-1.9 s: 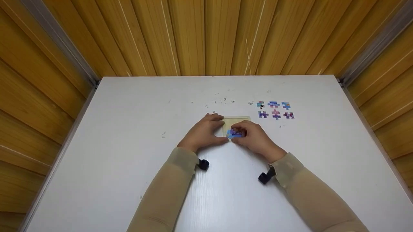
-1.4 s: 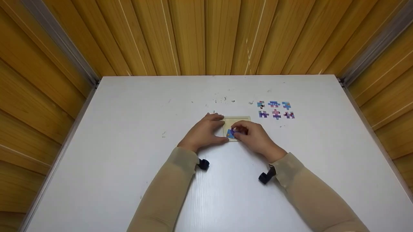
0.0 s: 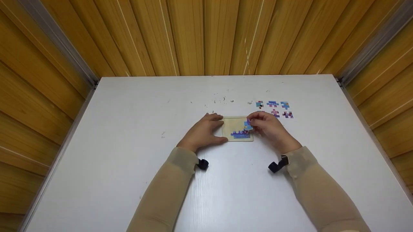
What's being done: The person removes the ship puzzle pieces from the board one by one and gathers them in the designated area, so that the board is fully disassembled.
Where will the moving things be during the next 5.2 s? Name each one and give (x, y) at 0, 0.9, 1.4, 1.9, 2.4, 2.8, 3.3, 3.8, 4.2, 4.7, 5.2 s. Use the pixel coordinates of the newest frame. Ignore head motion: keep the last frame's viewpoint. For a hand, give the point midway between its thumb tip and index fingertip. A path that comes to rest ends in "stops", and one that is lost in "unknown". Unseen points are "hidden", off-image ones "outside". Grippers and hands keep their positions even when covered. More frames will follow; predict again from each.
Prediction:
light blue corner puzzle piece: (248, 125) (264, 124) stops
right hand: (252, 122) (268, 122) (268, 124) (268, 124) (268, 124) (268, 124) (255, 125) (246, 134) (243, 134) stops

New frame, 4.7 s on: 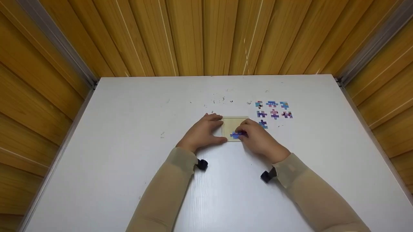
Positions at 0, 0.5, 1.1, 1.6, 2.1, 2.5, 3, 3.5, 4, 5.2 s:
blue and purple edge puzzle piece: (236, 135) (236, 135) (236, 135) (237, 135) (237, 135) (237, 135) (237, 134) (238, 133) (253, 127) (277, 124)
right hand: (241, 137) (241, 136) (242, 137) (240, 137) (239, 138) (239, 138) (240, 136) (242, 137) (257, 130) (282, 127)

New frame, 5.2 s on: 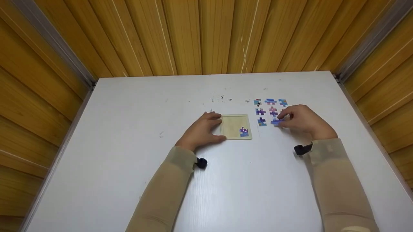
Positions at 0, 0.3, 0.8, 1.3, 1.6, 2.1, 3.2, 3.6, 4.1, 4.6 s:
right hand: (281, 124) (281, 125) (281, 126) (279, 125) (275, 120) (261, 119) (242, 137) stops

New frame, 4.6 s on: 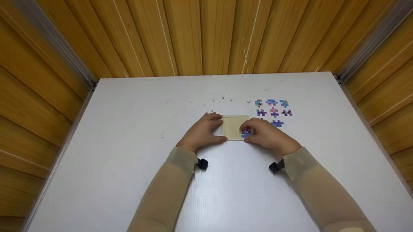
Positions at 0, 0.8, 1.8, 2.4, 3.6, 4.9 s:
blue and magenta corner puzzle piece: (245, 133) (246, 133) (261, 120) (276, 112) (292, 119) (290, 123)
right hand: (245, 138) (246, 137) (261, 122) (280, 111) (295, 119) (293, 123)

